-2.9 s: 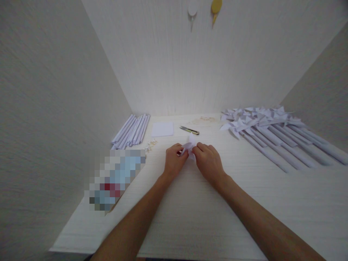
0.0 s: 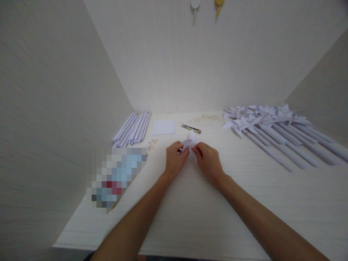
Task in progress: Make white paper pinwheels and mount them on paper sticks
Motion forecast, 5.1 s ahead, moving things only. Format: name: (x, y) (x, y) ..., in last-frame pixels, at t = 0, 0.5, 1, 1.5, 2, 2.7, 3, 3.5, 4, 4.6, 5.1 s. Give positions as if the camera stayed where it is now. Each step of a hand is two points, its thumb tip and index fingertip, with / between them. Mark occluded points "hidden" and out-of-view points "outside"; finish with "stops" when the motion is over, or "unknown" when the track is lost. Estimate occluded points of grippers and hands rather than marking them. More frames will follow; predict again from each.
right hand: (194, 147)/(194, 154) (194, 148)/(193, 153) (195, 148)/(191, 155) (194, 147)/(193, 151) (194, 148)/(191, 154) (195, 146)/(191, 148) (195, 147)/(191, 149) (194, 148)/(192, 151) (195, 148)/(192, 151) (195, 147)/(191, 146) (194, 148)/(190, 148)

